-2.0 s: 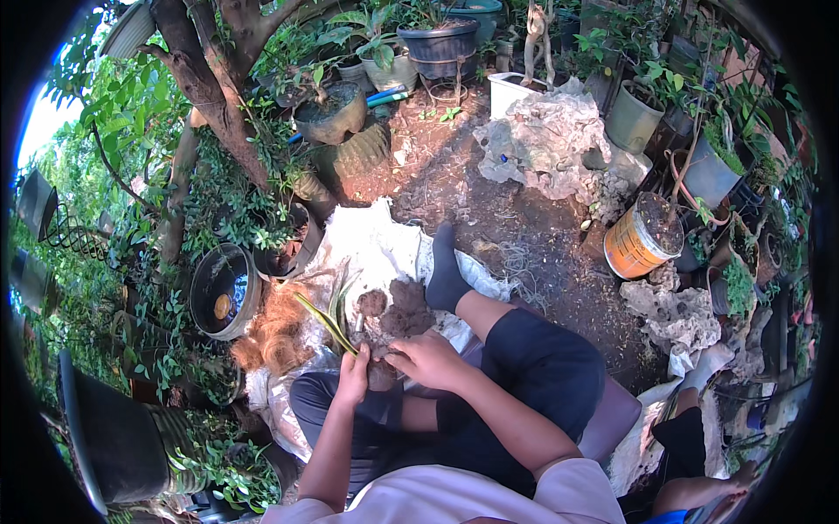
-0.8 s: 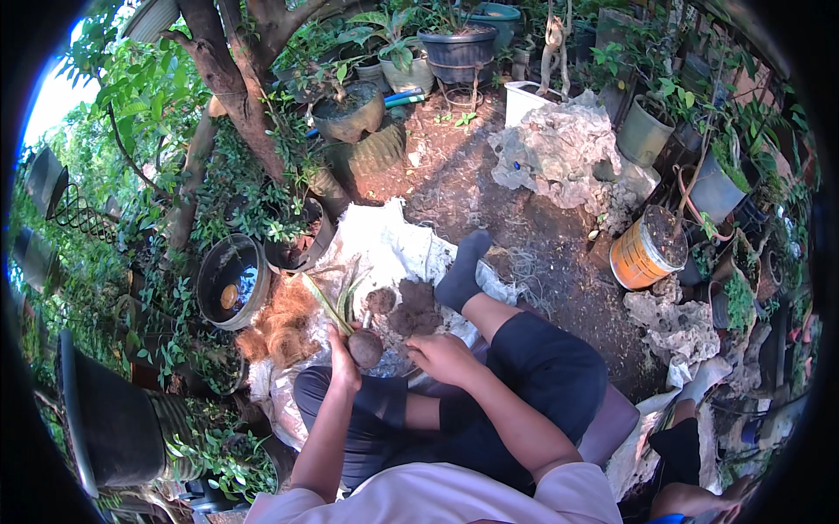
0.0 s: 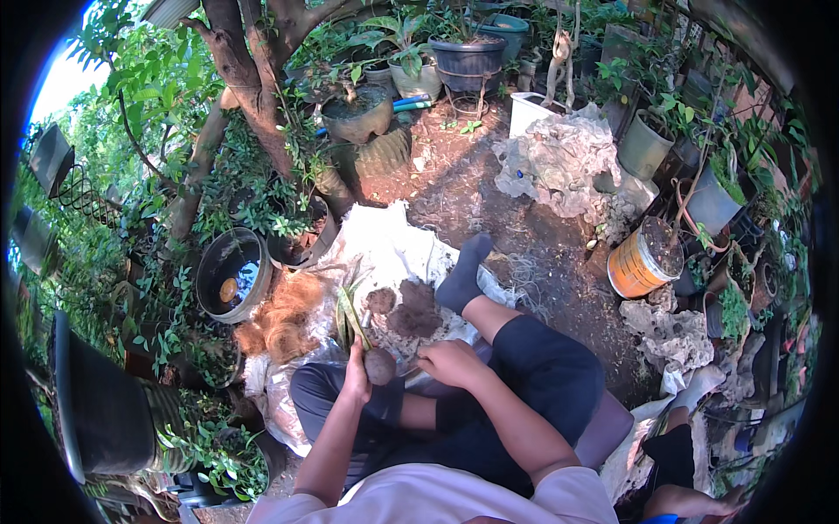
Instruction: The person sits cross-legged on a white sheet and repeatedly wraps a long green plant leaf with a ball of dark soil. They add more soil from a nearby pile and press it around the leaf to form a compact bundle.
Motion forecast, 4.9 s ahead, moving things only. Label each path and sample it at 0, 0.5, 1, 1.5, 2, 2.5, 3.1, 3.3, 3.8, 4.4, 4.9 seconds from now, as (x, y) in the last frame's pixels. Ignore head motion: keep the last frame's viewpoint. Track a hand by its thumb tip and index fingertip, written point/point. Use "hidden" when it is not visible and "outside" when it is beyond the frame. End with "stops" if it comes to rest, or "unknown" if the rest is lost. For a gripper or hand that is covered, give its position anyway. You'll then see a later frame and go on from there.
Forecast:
soil ball with long green leaf: (378, 363) (380, 369) (375, 366) (376, 364) (392, 367) (397, 374) (400, 377) (400, 378) (389, 368) (396, 350) (385, 346)
left hand: (353, 336)/(374, 344) (355, 343)/(377, 349) (344, 340)/(370, 344) (349, 338)/(371, 342) (398, 357)/(397, 341) (401, 357)/(407, 353) (404, 360)/(408, 362) (401, 354)/(408, 363) (359, 337)/(382, 344) (360, 324)/(388, 309) (357, 343)/(380, 320)
right hand: (421, 364)/(429, 361) (425, 365)/(431, 362) (448, 319)/(448, 315) (474, 309)/(474, 302) (430, 338)/(438, 336) (409, 354)/(417, 353) (403, 361)/(414, 360) (404, 358)/(412, 357) (419, 333)/(419, 342) (406, 319)/(407, 334) (413, 317)/(404, 326)

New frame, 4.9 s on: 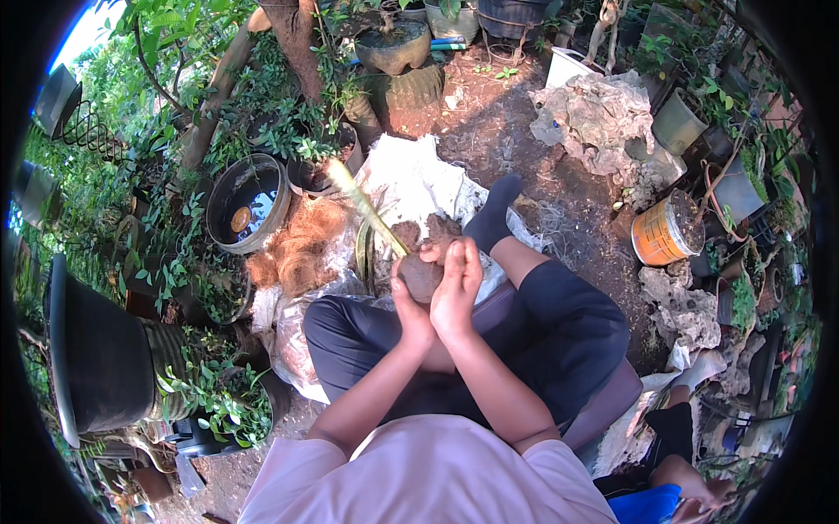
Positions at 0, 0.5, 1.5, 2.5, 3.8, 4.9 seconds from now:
soil ball with long green leaf: (419, 275) (390, 264) (407, 273) (408, 276) (398, 279) (430, 272)
left hand: (388, 270)/(412, 249) (356, 254)/(394, 248) (404, 281)/(397, 249) (404, 280)/(393, 257) (392, 275)/(389, 256) (439, 284)/(424, 253)
right hand: (457, 243)/(445, 254) (453, 258)/(445, 262) (428, 280)/(425, 273) (418, 281)/(428, 270) (520, 236)/(517, 228) (440, 272)/(433, 253)

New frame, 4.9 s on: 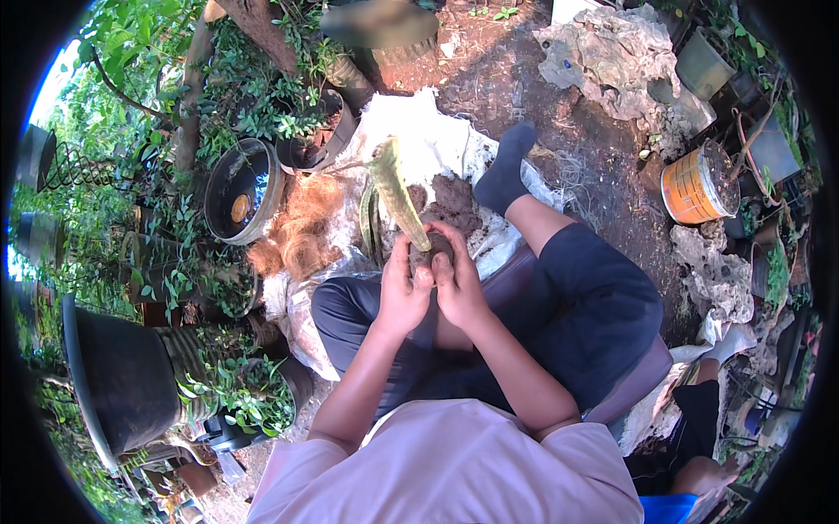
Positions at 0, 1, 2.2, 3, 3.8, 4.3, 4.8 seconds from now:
soil ball with long green leaf: (430, 252) (429, 262) (425, 263) (408, 272) (402, 268) (402, 264) (410, 260)
left hand: (439, 268)/(423, 229) (416, 266)/(421, 245) (435, 283)/(415, 234) (415, 290)/(385, 240) (405, 300)/(385, 247) (406, 280)/(396, 243) (412, 284)/(388, 240)
right hand: (441, 252)/(433, 227) (430, 260)/(423, 242) (485, 239)/(456, 210) (436, 283)/(424, 233) (412, 275)/(404, 237) (413, 274)/(410, 240) (427, 261)/(418, 230)

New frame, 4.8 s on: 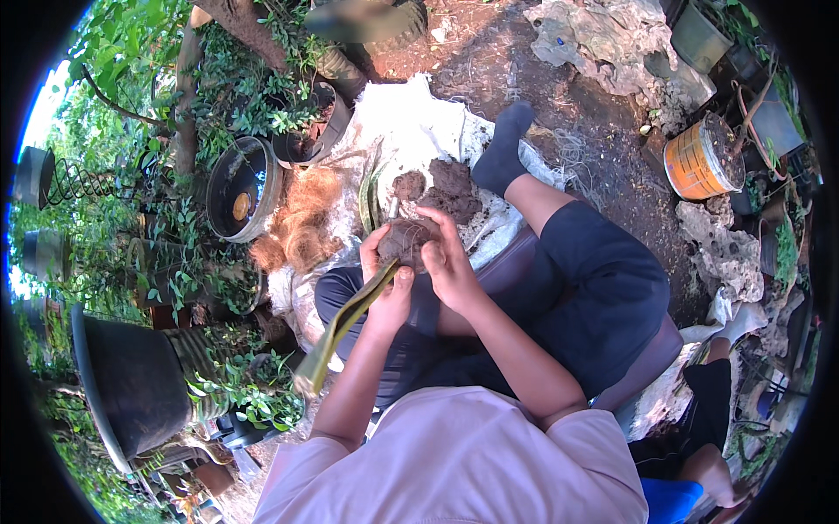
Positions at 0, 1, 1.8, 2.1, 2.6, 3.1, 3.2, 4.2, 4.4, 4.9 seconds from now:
soil ball with long green leaf: (406, 245) (426, 248) (433, 235) (422, 249) (424, 250) (425, 248) (426, 249) (402, 270) (379, 262) (414, 262)
left hand: (408, 269)/(384, 226) (394, 259)/(396, 222) (433, 257)/(407, 214) (443, 276)/(410, 217) (424, 260)/(408, 224) (419, 257)/(412, 225) (417, 267)/(412, 225) (374, 255)/(400, 244) (323, 242)/(374, 243) (353, 250)/(403, 231)
right hand: (422, 245)/(414, 215) (410, 276)/(419, 218) (438, 246)/(436, 204) (436, 254)/(422, 213) (433, 246)/(423, 222) (424, 248)/(416, 227) (422, 253)/(416, 230) (421, 243)/(393, 259) (390, 272)/(402, 245) (409, 272)/(414, 233)

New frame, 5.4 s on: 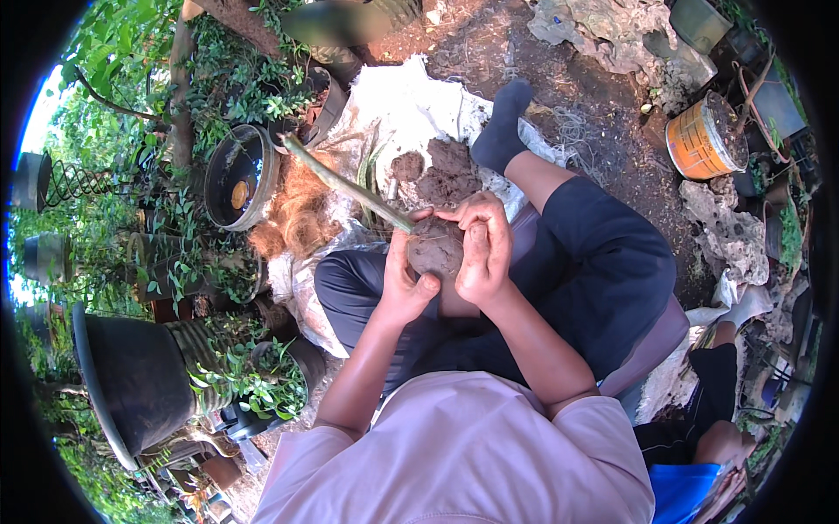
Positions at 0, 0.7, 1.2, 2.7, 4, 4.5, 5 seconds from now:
soil ball with long green leaf: (433, 248) (422, 254) (419, 256) (402, 234) (418, 244) stops
left hand: (434, 280)/(422, 205) (430, 270)/(422, 223) (428, 273)/(415, 225) (404, 224)/(398, 219) (419, 233)/(416, 225) (400, 224)/(410, 222) (404, 223)/(413, 226)
right hand: (466, 227)/(454, 222) (439, 258)/(423, 231) (441, 261)/(418, 236) (446, 197)/(446, 194) (461, 203)/(476, 209) (439, 199)/(452, 192) (418, 228)/(429, 225)

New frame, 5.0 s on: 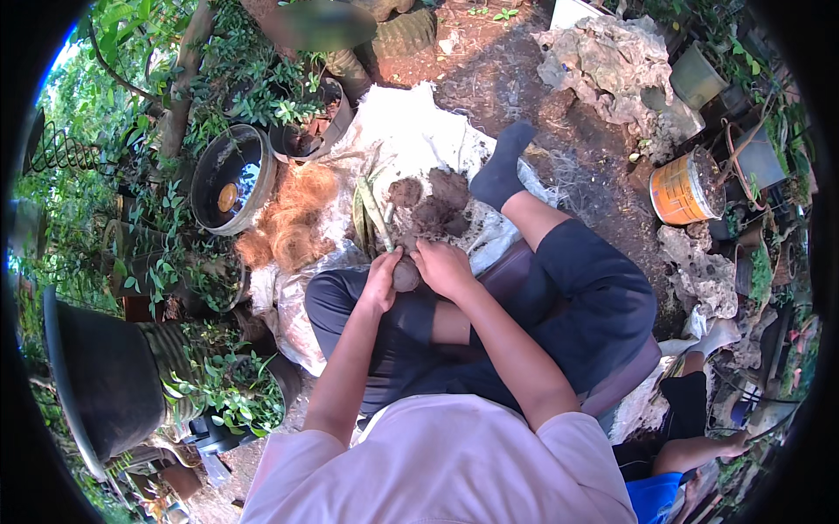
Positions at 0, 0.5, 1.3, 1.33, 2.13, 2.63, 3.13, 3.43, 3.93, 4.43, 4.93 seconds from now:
soil ball with long green leaf: (405, 272) (412, 282) (393, 246) (391, 247) (417, 216) (429, 243) (430, 241) (413, 248) (402, 258) (411, 264) (425, 264)
left hand: (399, 248)/(407, 252) (414, 257)/(418, 264) (408, 235)/(398, 236) (405, 235)/(393, 237) (427, 202)/(428, 198) (442, 230)/(449, 221) (439, 226)/(444, 219) (416, 225)/(423, 218) (399, 234)/(408, 228) (370, 225)/(416, 233) (382, 250)/(423, 236)
right hand: (415, 255)/(424, 253) (462, 277)/(467, 272) (451, 249)/(455, 258) (449, 254)/(454, 261) (468, 226)/(472, 229) (454, 239)/(455, 231) (452, 237)/(449, 225) (463, 217)/(457, 218) (477, 211)/(467, 212) (473, 207)/(469, 214) (457, 251)/(448, 230)

